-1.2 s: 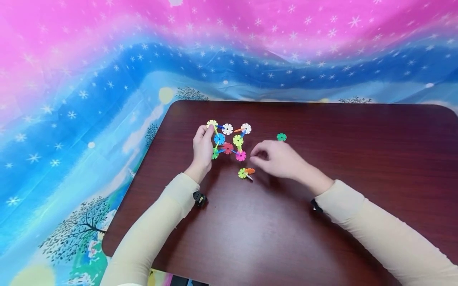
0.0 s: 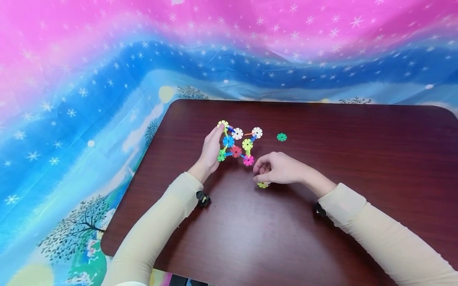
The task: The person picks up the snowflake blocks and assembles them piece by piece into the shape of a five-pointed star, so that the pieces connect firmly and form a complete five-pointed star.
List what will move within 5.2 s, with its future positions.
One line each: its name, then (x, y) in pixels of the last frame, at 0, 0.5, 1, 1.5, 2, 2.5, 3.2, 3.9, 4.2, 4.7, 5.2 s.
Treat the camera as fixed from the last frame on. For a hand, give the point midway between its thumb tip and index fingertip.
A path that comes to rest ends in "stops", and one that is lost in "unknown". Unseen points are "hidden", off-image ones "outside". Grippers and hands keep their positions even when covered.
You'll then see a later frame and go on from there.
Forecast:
multicolored snowflake block star assembly: (238, 145) (239, 146) (241, 148) (244, 150) (254, 152) (256, 154) (257, 156) (255, 157) (256, 157) (260, 160) (261, 157)
yellow, orange and white snowflake block cluster: (263, 184) (267, 182) (275, 187) (275, 177) (274, 138) (275, 140) (274, 143) (268, 140) (267, 138) (269, 139) (262, 134)
green snowflake block: (281, 137) (281, 137) (281, 137) (281, 137) (281, 137) (281, 137) (281, 137) (281, 137) (281, 137) (281, 141) (277, 147)
left hand: (227, 124) (233, 127) (241, 134) (243, 137) (254, 139) (257, 141) (261, 143) (256, 145) (253, 143) (254, 145) (252, 140)
right hand: (258, 178) (268, 187) (278, 191) (273, 174) (280, 135) (281, 136) (280, 137) (289, 126) (287, 138) (284, 141) (281, 145)

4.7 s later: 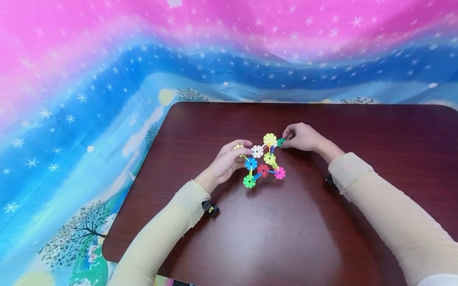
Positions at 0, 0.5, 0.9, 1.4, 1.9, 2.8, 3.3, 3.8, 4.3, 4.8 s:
multicolored snowflake block star assembly: (260, 162) (262, 160) (266, 162) (264, 167) (266, 171) (265, 178) (265, 171) (267, 167) (271, 167) (292, 163)
yellow, orange and white snowflake block cluster: (270, 141) (262, 136) (262, 137) (258, 142) (254, 147) (256, 151) (251, 145) (251, 144) (256, 145) (285, 138)
green snowflake block: (281, 143) (277, 149) (273, 152) (270, 154) (269, 154) (272, 164) (266, 155) (269, 152) (273, 150) (296, 149)
left hand: (254, 148) (253, 143) (258, 142) (259, 142) (269, 152) (271, 162) (265, 154) (267, 153) (273, 151) (268, 157)
right hand: (285, 143) (281, 147) (278, 149) (274, 152) (273, 155) (273, 159) (279, 157) (282, 153) (284, 151) (307, 149)

